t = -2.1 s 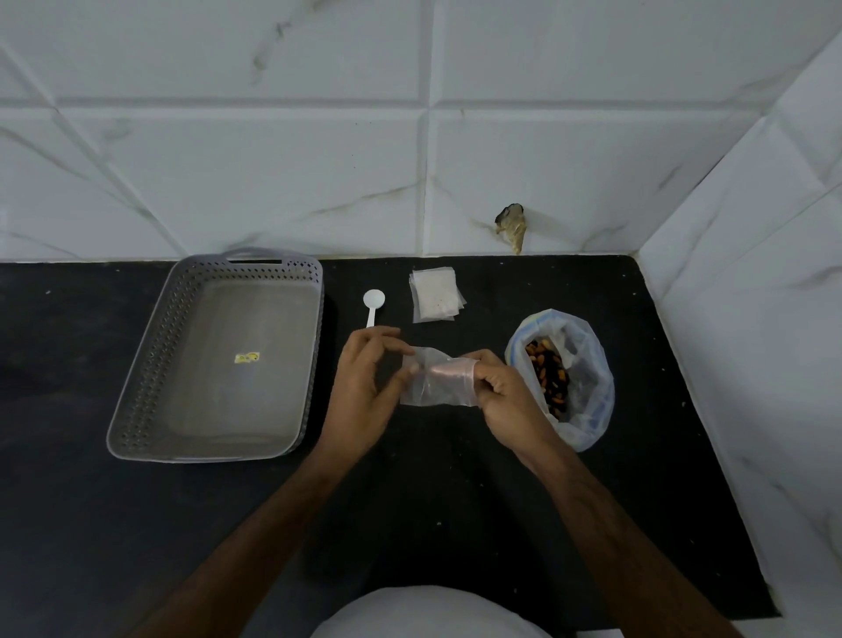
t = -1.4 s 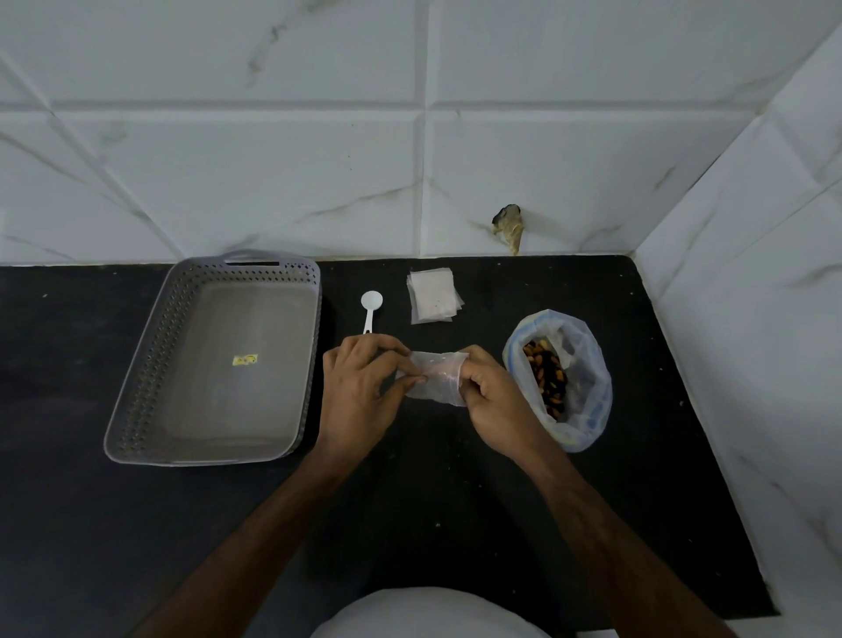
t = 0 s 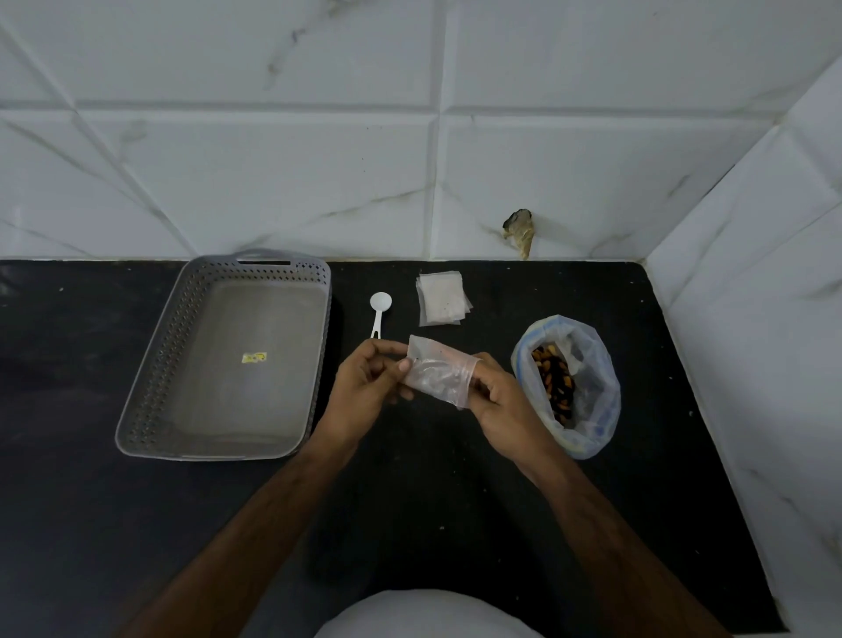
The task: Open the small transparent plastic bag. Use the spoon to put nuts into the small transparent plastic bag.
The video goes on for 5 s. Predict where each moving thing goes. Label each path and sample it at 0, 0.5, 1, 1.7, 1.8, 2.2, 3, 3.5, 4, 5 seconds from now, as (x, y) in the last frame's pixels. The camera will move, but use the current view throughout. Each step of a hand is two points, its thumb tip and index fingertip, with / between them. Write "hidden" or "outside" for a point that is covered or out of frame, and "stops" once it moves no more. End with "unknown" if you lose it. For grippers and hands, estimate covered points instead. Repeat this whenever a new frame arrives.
small transparent zip bag: (439, 371) (434, 379) (434, 377) (432, 373) (432, 374) (411, 382) (389, 382) (362, 376) (350, 366) (528, 410)
white plastic measuring spoon: (379, 312) (379, 312) (379, 312) (379, 312) (379, 312) (379, 312) (379, 312) (379, 312) (379, 313) (606, 375)
left hand: (406, 363)/(406, 352) (400, 359)/(403, 358) (399, 372)/(405, 353) (399, 369)/(409, 368) (396, 370)/(409, 363) (381, 364)/(394, 365) (402, 401)/(390, 359) (378, 376)/(370, 352) (369, 376)/(353, 341) (539, 426)/(548, 380)
right hand: (457, 387)/(445, 373) (456, 390)/(446, 379) (456, 384)/(437, 376) (454, 379)/(440, 373) (453, 383)/(438, 378) (436, 384)/(426, 380) (399, 371)/(395, 361) (384, 326)/(383, 333) (365, 321)/(384, 329) (627, 385)/(610, 378)

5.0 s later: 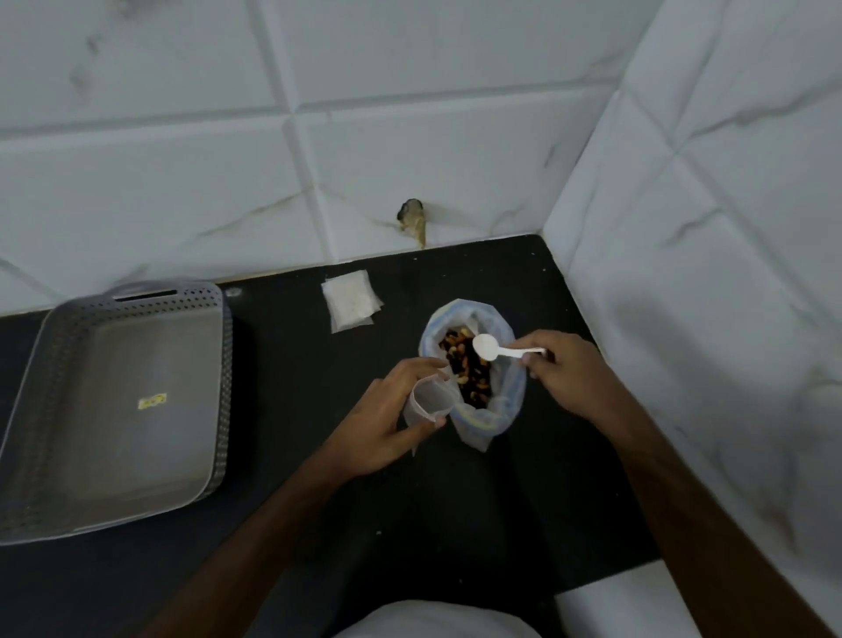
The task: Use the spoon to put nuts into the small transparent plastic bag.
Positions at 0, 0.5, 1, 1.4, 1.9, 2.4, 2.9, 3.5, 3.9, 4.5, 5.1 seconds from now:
small transparent zip bag: (429, 401) (444, 393) (442, 393) (443, 393) (439, 396) (436, 397) (426, 395) (420, 390) (419, 392) (404, 393) (393, 388)
white plastic measuring spoon: (503, 350) (473, 337) (471, 332) (477, 328) (475, 342) (463, 352) (467, 375) (447, 375) (473, 359) (435, 372) (421, 370)
large blue-rimmed plastic bag of nuts: (474, 371) (474, 371) (474, 371) (474, 371) (474, 371) (474, 371) (468, 385) (457, 386) stops
left hand: (441, 414)/(444, 368) (454, 402)/(454, 371) (452, 401)/(448, 371) (454, 401)/(450, 371) (452, 403)/(450, 374) (447, 388)/(446, 372) (434, 383)/(438, 369) (436, 382)/(438, 362) (437, 395)/(433, 360) (422, 396)/(419, 367) (412, 384)/(400, 352)
right hand: (522, 357)/(505, 353) (478, 344)/(476, 332) (476, 329)/(470, 317) (478, 327)/(473, 319) (478, 340)/(472, 329) (468, 354)/(460, 347) (469, 358)/(464, 362) (461, 368)/(453, 367) (496, 352)/(486, 349) (456, 366)/(444, 364) (454, 370)/(445, 365)

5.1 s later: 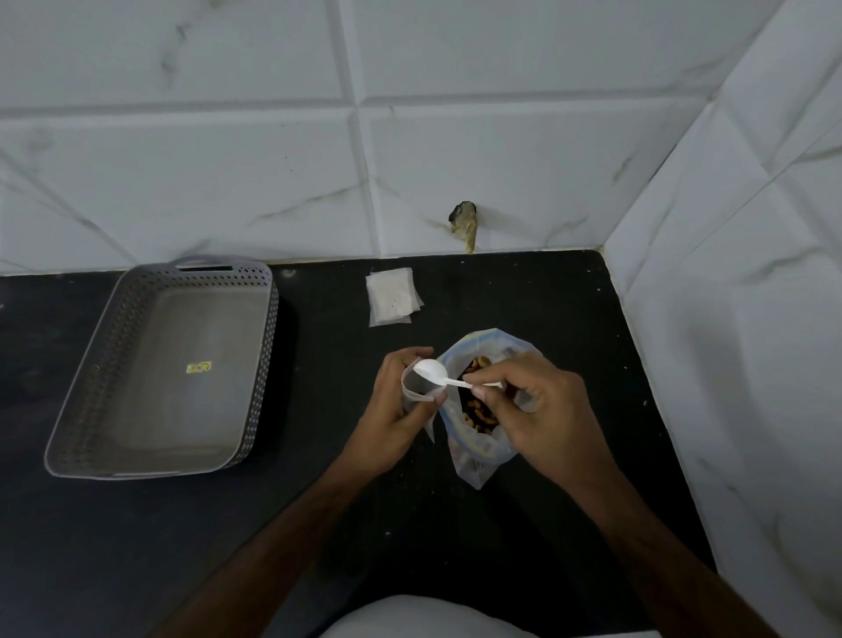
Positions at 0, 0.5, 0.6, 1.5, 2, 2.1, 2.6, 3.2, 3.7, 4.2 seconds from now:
small transparent zip bag: (420, 393) (435, 400) (442, 406) (448, 413) (442, 410) (441, 410) (445, 409) (426, 412) (412, 412) (403, 412)
white plastic measuring spoon: (450, 380) (516, 361) (517, 385) (502, 407) (489, 411) (493, 417) (481, 431) (498, 402) (440, 396) (446, 384)
large blue-rimmed plastic bag of nuts: (488, 403) (488, 403) (488, 403) (486, 409) (481, 414) (481, 417) (479, 423) (466, 421) stops
left hand: (440, 393)/(432, 357) (452, 405)/(451, 374) (457, 410)/(458, 378) (459, 417)/(466, 402) (456, 413)/(458, 398) (457, 412)/(458, 399) (459, 411)/(459, 399) (439, 418)/(441, 395) (432, 414)/(430, 398) (419, 416)/(419, 398)
right hand: (485, 386)/(475, 379) (540, 372)/(534, 361) (532, 387)/(526, 377) (503, 402)/(499, 400) (500, 413)/(493, 407) (499, 412)/(493, 410) (484, 424)/(479, 423) (523, 396)/(513, 394) (460, 404)/(450, 394) (477, 392)/(467, 382)

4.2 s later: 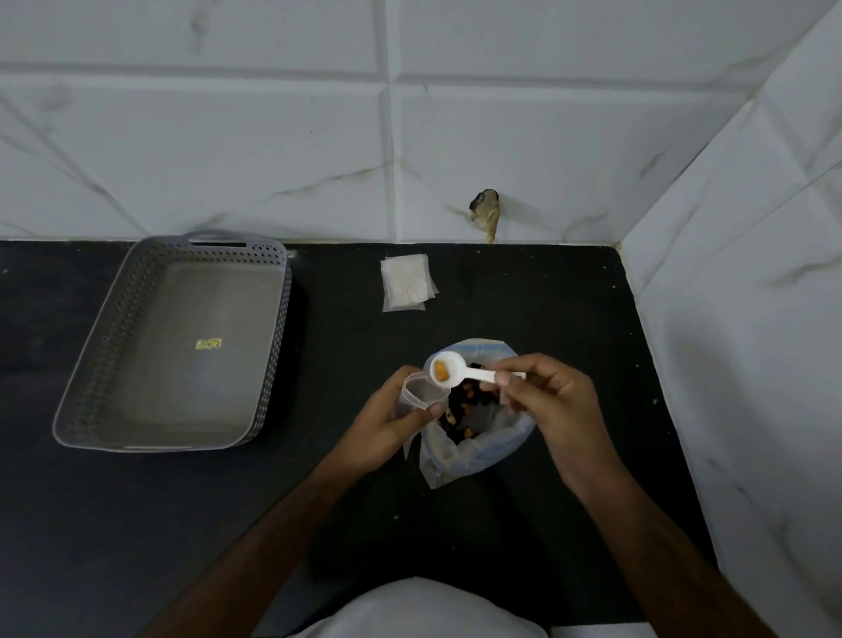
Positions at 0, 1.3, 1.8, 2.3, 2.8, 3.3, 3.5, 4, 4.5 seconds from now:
small transparent zip bag: (421, 399) (422, 392) (429, 366) (449, 390) (439, 391) (444, 395) (450, 400) stops
white plastic measuring spoon: (468, 372) (507, 375) (528, 353) (509, 356) (484, 369) (495, 370) (495, 375) (488, 386) (478, 381)
large blue-rimmed plastic bag of nuts: (476, 409) (476, 409) (482, 387) (489, 378) (486, 377) (493, 374) (498, 384) (502, 389) (498, 392)
left hand: (437, 403)/(437, 386) (438, 396)/(435, 380) (448, 373)/(447, 355) (463, 400)/(468, 384) (448, 399)/(451, 386) (456, 403)/(454, 383) (460, 407)/(461, 387) stops
right hand: (501, 382)/(491, 371) (526, 387)/(527, 379) (539, 351)/(536, 350) (510, 359)/(509, 343) (488, 365)/(487, 361) (496, 370)/(496, 365) (500, 366)/(499, 366) (500, 370)/(496, 377) (495, 373)/(485, 377)

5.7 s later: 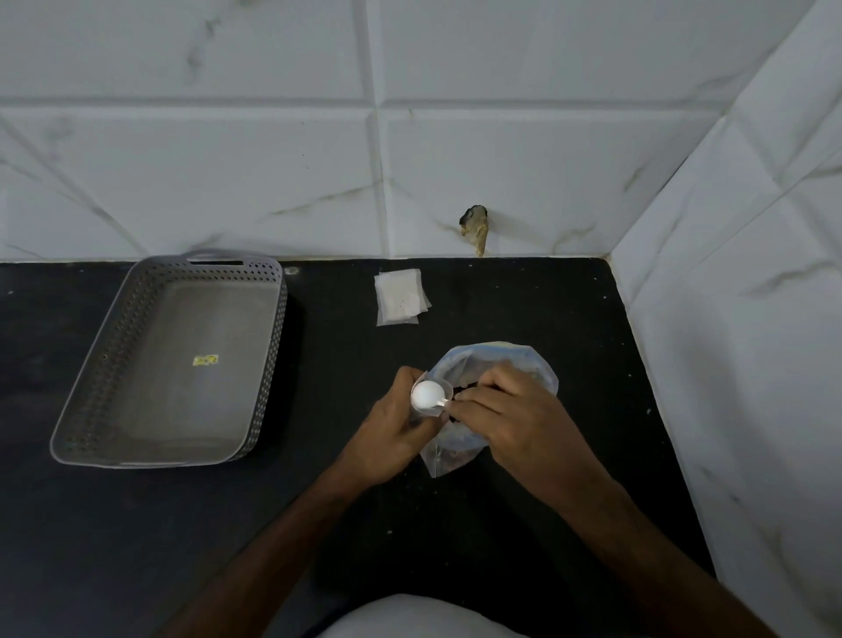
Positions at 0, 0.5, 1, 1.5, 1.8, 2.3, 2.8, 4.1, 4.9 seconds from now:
small transparent zip bag: (429, 403) (427, 402) (425, 402) (428, 400) (432, 405) (434, 410) (432, 414) (380, 394) (376, 397)
white plastic measuring spoon: (442, 401) (457, 389) (444, 398) (509, 380) (498, 384) (492, 394) (489, 398) (493, 396) (495, 393)
left hand: (445, 410)/(435, 391) (442, 410)/(436, 386) (442, 408)/(433, 384) (441, 412)/(435, 391) (447, 414)/(441, 394) (450, 419)/(447, 399) (445, 422)/(444, 393) (391, 389)/(379, 367) (386, 399)/(362, 355)
right hand: (469, 419)/(457, 415) (478, 395)/(473, 384) (467, 411)/(455, 403) (525, 386)/(521, 377) (501, 383)/(494, 374) (497, 392)/(493, 388) (492, 393)/(487, 390) (496, 393)/(490, 389) (498, 391)/(493, 385)

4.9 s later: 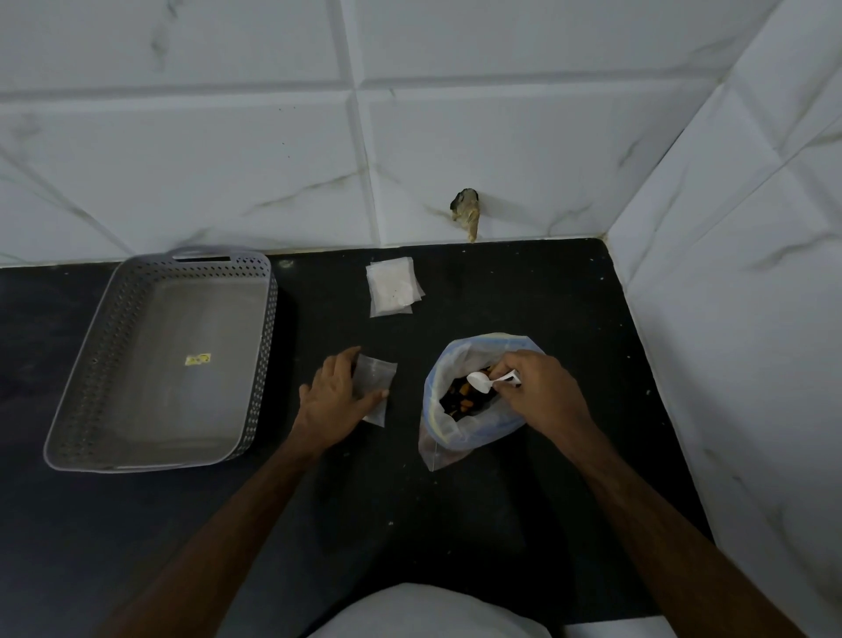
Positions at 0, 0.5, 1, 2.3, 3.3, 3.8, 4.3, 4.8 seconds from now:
small transparent zip bag: (372, 389) (370, 389) (370, 389) (380, 379) (368, 389) (375, 403) (382, 399) (381, 412)
white plastic measuring spoon: (492, 381) (475, 393) (468, 398) (501, 361) (413, 359) (381, 390) (395, 380) (460, 361)
left hand: (382, 392)/(356, 348) (461, 469)/(444, 412) (442, 430)/(434, 419) (385, 398)/(385, 364) (373, 399)/(373, 366) (381, 404)/(374, 375) (383, 411)/(371, 373) (380, 415)/(364, 405)
right hand: (494, 379)/(490, 373) (480, 388)/(473, 388) (475, 406)/(476, 409) (515, 362)/(504, 359) (433, 359)/(422, 356) (396, 397)/(386, 391) (411, 380)/(401, 374) (480, 378)/(462, 363)

